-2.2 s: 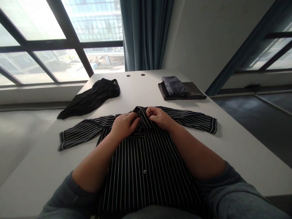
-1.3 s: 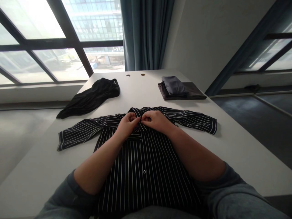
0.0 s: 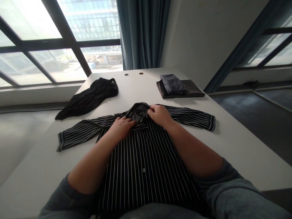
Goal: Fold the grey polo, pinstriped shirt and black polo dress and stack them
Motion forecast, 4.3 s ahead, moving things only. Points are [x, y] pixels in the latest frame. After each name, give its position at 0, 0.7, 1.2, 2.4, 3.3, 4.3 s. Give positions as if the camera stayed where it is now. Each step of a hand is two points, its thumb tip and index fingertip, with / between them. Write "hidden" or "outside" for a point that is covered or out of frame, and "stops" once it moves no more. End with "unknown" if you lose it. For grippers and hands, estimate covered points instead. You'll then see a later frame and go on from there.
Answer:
black pinstriped shirt: [143, 156] [143, 155] [142, 157] [142, 151] [137, 136] [139, 141]
left hand: [129, 132]/[134, 127] [135, 122]/[134, 123] [124, 121]/[123, 122] [119, 97]/[116, 95] unknown
right hand: [149, 110]/[150, 115] [142, 122]/[139, 122] [145, 117]/[148, 121] [151, 91]/[142, 91] [145, 82]/[145, 80] [137, 101]/[139, 97]

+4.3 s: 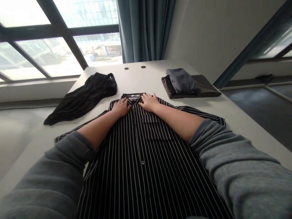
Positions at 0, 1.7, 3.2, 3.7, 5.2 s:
black pinstriped shirt: [141, 149] [142, 152] [140, 160] [145, 184] [141, 152]
left hand: [131, 104]/[128, 100] [70, 144]/[64, 136] outside [89, 213]/[92, 207] [92, 125]/[88, 121]
right hand: [139, 103]/[141, 96] [212, 125]/[212, 117] outside/[203, 200] [183, 182]/[172, 162] [167, 110]/[167, 104]

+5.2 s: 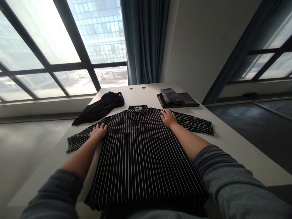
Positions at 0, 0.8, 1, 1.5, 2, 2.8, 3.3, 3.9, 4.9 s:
left hand: [107, 125]/[103, 123] [95, 129]/[91, 126] [89, 133]/[85, 129] [80, 138]/[74, 137] [74, 139]/[69, 139] [74, 140]/[65, 144] [74, 141]/[63, 140] [79, 131]/[76, 132] [128, 148]/[129, 146]
right hand: [161, 115]/[161, 111] [184, 121]/[186, 117] [184, 121]/[186, 117] [184, 121]/[186, 117] [205, 126]/[207, 122] [206, 127]/[209, 127] [208, 125]/[209, 125] [209, 125]/[215, 121] unknown

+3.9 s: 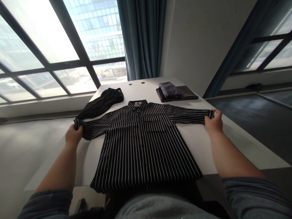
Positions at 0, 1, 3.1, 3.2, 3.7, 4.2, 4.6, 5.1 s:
left hand: [81, 126]/[79, 126] [128, 140]/[129, 137] [139, 132]/[141, 129] [139, 132]/[140, 128] [137, 137]/[133, 133] [133, 137]/[132, 136] [136, 132]/[133, 126] [131, 128]/[127, 122]

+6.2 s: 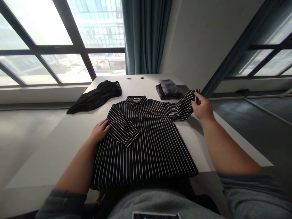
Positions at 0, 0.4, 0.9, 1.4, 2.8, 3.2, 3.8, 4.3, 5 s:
left hand: [108, 126]/[108, 121] [109, 126]/[108, 121] [110, 127]/[108, 121] [111, 126]/[109, 119] [131, 142]/[133, 130] [113, 150]/[112, 138] [103, 188]/[99, 182] [96, 149]/[97, 150] [122, 117]/[119, 110]
right hand: [192, 102]/[194, 93] [165, 115]/[159, 103] [148, 142]/[139, 134] [139, 156]/[132, 143] [141, 149]/[134, 139] [150, 147]/[143, 137] [169, 134]/[165, 131] [164, 119]/[161, 116] unknown

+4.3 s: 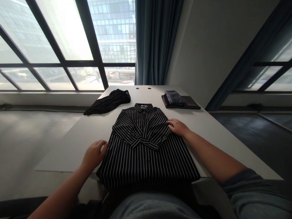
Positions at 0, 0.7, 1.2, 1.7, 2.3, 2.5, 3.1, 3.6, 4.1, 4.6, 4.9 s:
black pinstriped shirt: [145, 139] [145, 140] [146, 138] [146, 135] [146, 132] [145, 133] [141, 135] [143, 135] [146, 135] stops
left hand: [108, 144]/[108, 147] [130, 121]/[127, 115] [132, 116]/[129, 111] [132, 112]/[129, 108] [120, 120]/[117, 119] [108, 151]/[104, 154] [102, 163]/[99, 168] [100, 172]/[98, 180] [100, 178]/[100, 172] [97, 176]/[95, 173] [98, 178]/[97, 176]

